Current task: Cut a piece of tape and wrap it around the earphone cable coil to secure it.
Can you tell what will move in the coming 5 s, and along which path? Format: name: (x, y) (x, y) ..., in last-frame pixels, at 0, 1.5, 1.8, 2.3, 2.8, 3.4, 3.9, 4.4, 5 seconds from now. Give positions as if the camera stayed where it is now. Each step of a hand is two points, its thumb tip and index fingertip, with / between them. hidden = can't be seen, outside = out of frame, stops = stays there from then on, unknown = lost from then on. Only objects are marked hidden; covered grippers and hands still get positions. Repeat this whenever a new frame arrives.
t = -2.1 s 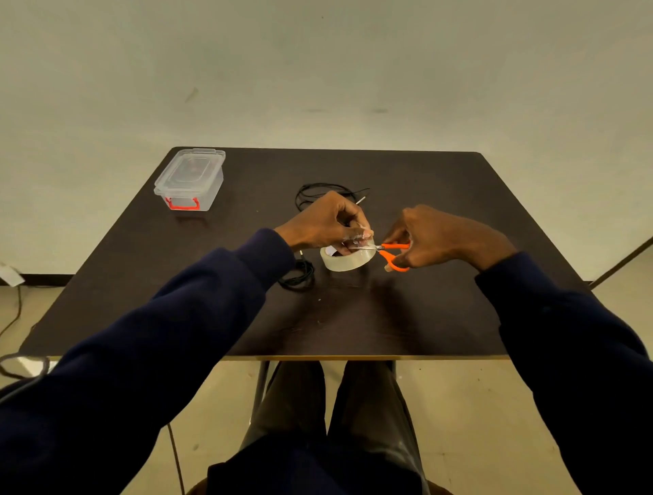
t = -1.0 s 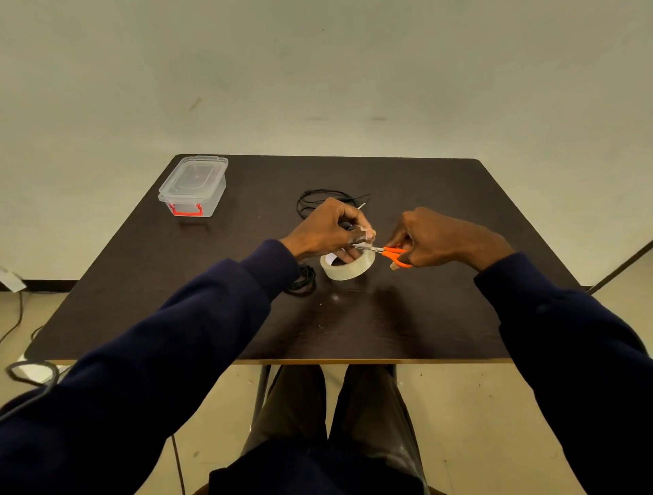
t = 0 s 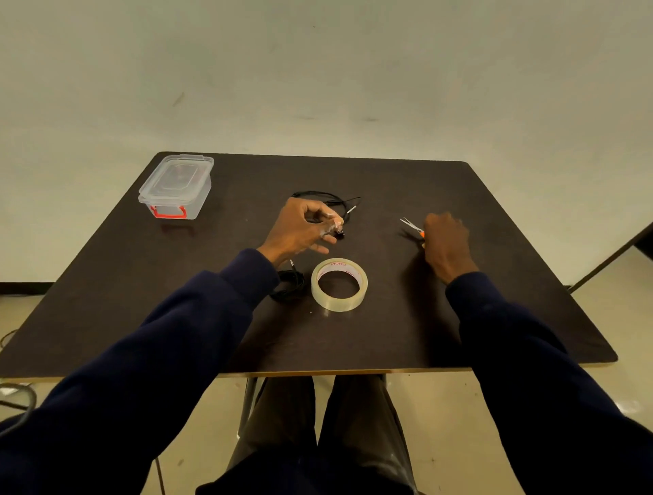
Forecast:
orange-handled scissors: (419, 233) (434, 233) stops
piece of clear tape: (333, 226) (279, 216) (272, 231) (277, 235) (298, 257) (298, 260) (288, 247) (295, 239) (295, 228)
tightly coiled black earphones: (289, 284) (289, 284) (289, 284) (289, 284) (292, 284) (291, 260) (294, 255) (302, 253) (304, 247)
left hand: (338, 225)/(337, 218) (286, 214)/(290, 216) (274, 232)/(280, 231) (281, 234)/(287, 230) (293, 302)/(287, 280) (279, 252)/(283, 246) (282, 243)/(286, 239) (290, 241)/(296, 239) (290, 228)/(295, 241)
right hand: (435, 242)/(435, 232) (357, 224)/(355, 216) (286, 234)/(287, 233) (290, 241)/(293, 241) (308, 260)/(311, 259) (302, 255)/(308, 242) (300, 246)/(302, 220) (305, 237)/(298, 201) (308, 219)/(313, 214)

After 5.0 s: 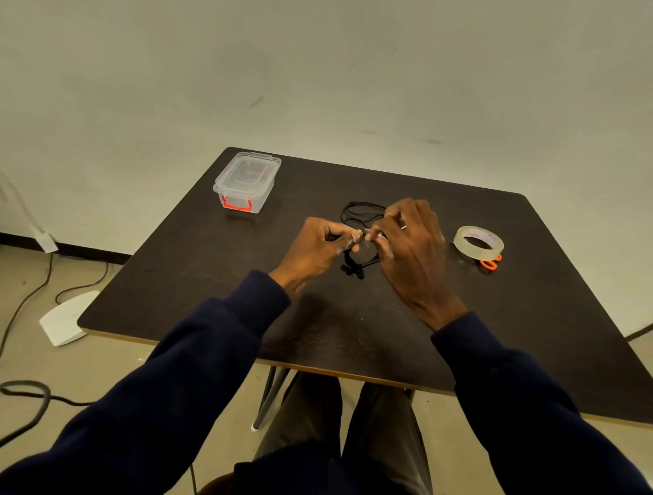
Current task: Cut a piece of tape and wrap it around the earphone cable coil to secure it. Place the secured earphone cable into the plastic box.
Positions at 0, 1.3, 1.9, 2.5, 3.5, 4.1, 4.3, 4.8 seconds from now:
piece of clear tape: (363, 236) (366, 233) (362, 223) (363, 213) hidden (349, 206) (361, 209) (395, 219)
tightly coiled black earphones: (360, 255) (365, 244) (361, 239) (362, 224) (285, 182) (348, 214) (360, 218) (397, 268)
clear plastic box with red latches: (247, 191) (247, 191) (247, 191) (247, 191) (264, 189) (297, 207) (309, 217) (367, 270)
clear plastic lid: (247, 175) (247, 175) (247, 175) (247, 175) (264, 176) (299, 196) (310, 206) (365, 257)
left hand: (357, 235)/(360, 248) (366, 230)/(362, 225) (354, 220)/(357, 225) (277, 203)/(257, 191) (275, 206)/(244, 190) (317, 223)/(283, 194) (317, 236)/(293, 207) (342, 285)/(351, 230)
right hand: (378, 229)/(383, 225) (371, 232)/(375, 226) (360, 226)/(362, 218) (364, 212)/(366, 197) (282, 169)/(285, 167) (350, 200)/(351, 197) (361, 203)/(362, 199) (400, 250)/(400, 244)

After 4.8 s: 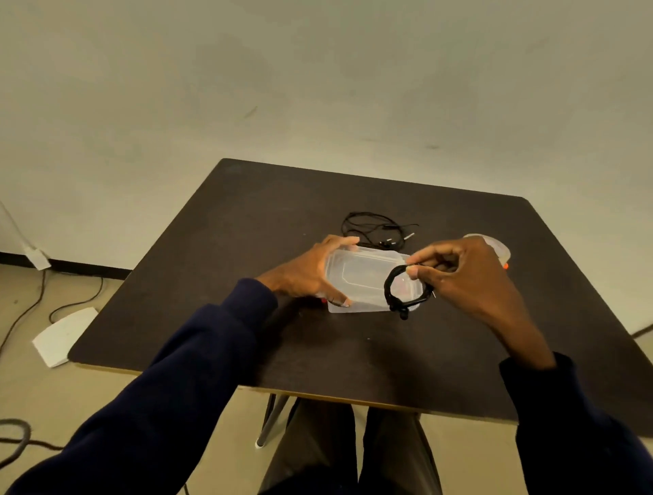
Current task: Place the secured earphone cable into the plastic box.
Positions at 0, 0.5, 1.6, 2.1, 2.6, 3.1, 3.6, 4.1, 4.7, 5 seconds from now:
piece of clear tape: (401, 237) (444, 251) hidden hidden hidden hidden hidden hidden hidden hidden
tightly coiled black earphones: (406, 289) (446, 263) (364, 286) (359, 284) (359, 284) (359, 284) (334, 272) (301, 256) (288, 253) (291, 252)
clear plastic box with red latches: (371, 286) (378, 287) (378, 287) (378, 287) (379, 284) (378, 284) (354, 274) (318, 256) (305, 253) (308, 251)
clear plastic lid: (369, 274) (349, 247) (305, 243) (306, 244) (314, 244) (285, 227) (273, 255) (254, 251) (243, 246) (244, 246)
left hand: (347, 304)/(354, 245) (331, 284)/(318, 223) (302, 278)/(276, 220) (303, 280)/(276, 223) (310, 279)/(284, 221) (291, 257)/(251, 220) (283, 282)/(238, 252) (268, 277)/(229, 256) (251, 279)/(216, 254) (266, 265)/(266, 253)
right hand: (407, 269)/(407, 263) (449, 243)/(449, 239) (361, 292)/(375, 280) (373, 268)/(381, 271) (414, 273)/(422, 261) (414, 273)/(416, 259) (388, 268)/(394, 260) (349, 247)/(353, 240) (336, 240)/(342, 238) (389, 246)/(386, 228)

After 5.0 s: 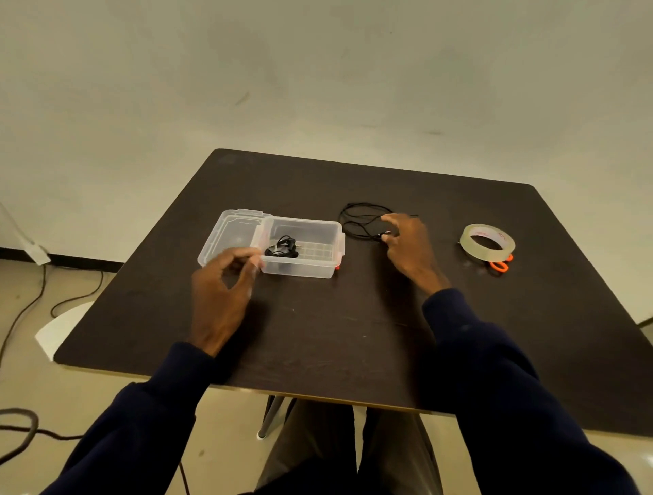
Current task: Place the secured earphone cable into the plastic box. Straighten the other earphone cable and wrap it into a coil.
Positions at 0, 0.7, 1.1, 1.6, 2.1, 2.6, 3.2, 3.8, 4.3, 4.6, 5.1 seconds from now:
loose black earphone cable: (367, 221) (393, 269) (393, 269) (393, 268) (398, 277) (389, 280) (373, 290) (376, 282) (392, 258) (397, 247) (382, 269)
left hand: (256, 261)/(257, 249) (364, 294)/(360, 272) (363, 289)/(361, 291) (354, 262)/(368, 277) (323, 245)/(347, 266) (356, 248)/(368, 264) (338, 256)/(354, 272) (313, 266)/(326, 280) (342, 293)/(352, 298) (333, 266)/(337, 274) (359, 241)/(362, 251)
right hand: (387, 239)/(384, 220) (411, 275)/(399, 268) (369, 309)/(372, 296) (396, 268)/(395, 250) (390, 255)/(384, 259) (373, 253)/(370, 253) (374, 258)/(366, 251) (398, 276)/(394, 272) (410, 243)/(407, 241) (414, 227)/(403, 224) (372, 255)/(368, 246)

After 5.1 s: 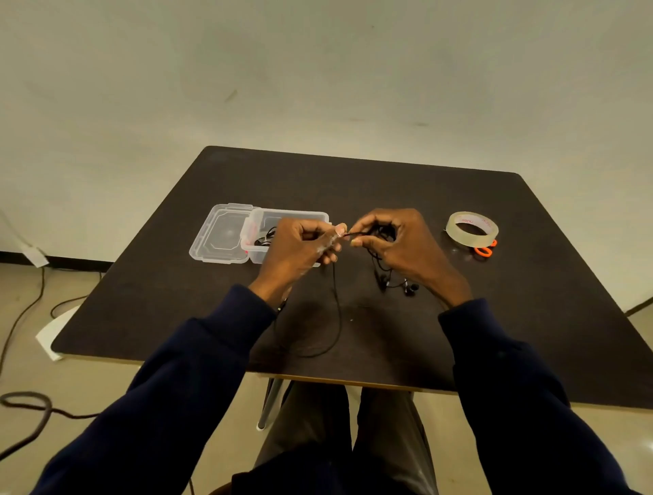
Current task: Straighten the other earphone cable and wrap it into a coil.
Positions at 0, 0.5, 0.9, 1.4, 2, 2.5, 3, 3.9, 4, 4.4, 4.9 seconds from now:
loose black earphone cable: (359, 250) (343, 294) (343, 292) (351, 294) (351, 287) (355, 254) (355, 247) (363, 286) (358, 280) (358, 224) (369, 274)
left hand: (342, 227)/(345, 237) (304, 278)/(313, 276) (344, 280)/(341, 276) (302, 286)/(310, 282) (339, 264)/(342, 266) (296, 254)/(309, 264) (345, 250)/(325, 254) (336, 266)/(340, 264) (351, 247)/(356, 250) (330, 230)/(342, 234) (376, 240)/(379, 242)
right hand: (355, 241)/(351, 233) (362, 263)/(360, 259) (344, 272)/(340, 268) (381, 257)/(380, 257) (354, 267)/(356, 266) (395, 258)/(395, 261) (377, 243)/(371, 244) (391, 235)/(389, 236) (383, 235)/(380, 237) (406, 231)/(404, 234) (385, 235)/(382, 236)

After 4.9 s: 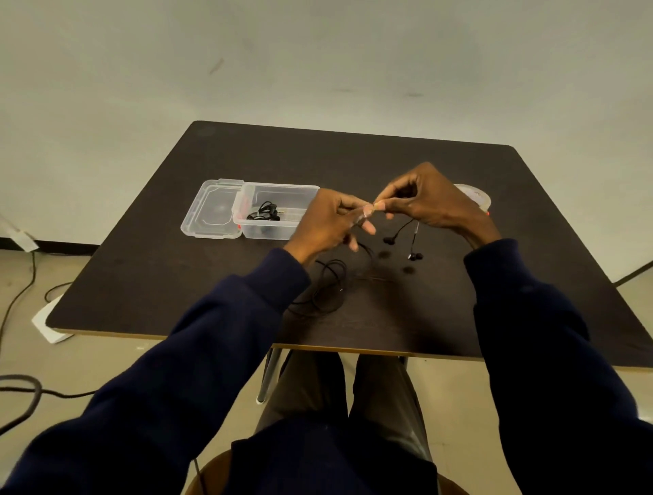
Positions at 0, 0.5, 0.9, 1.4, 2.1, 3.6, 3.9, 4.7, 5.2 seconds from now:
loose black earphone cable: (362, 245) (354, 248) (352, 257) (326, 270) (320, 273) (336, 242) (314, 242) (346, 240) (346, 247)
left hand: (369, 211)/(372, 213) (339, 227)/(344, 233) (328, 240)/(329, 237) (282, 256)/(286, 247) (313, 294)/(305, 287) (314, 222)/(330, 227) (320, 215)/(338, 222) (322, 197)/(336, 203) (328, 187)/(342, 195)
right hand: (377, 205)/(375, 206) (398, 214)/(393, 214) (381, 224)/(380, 212) (373, 228)/(345, 214) (329, 278)/(323, 279) (349, 206)/(345, 204) (329, 222)/(318, 205) (368, 189)/(368, 181) (345, 177)/(338, 179)

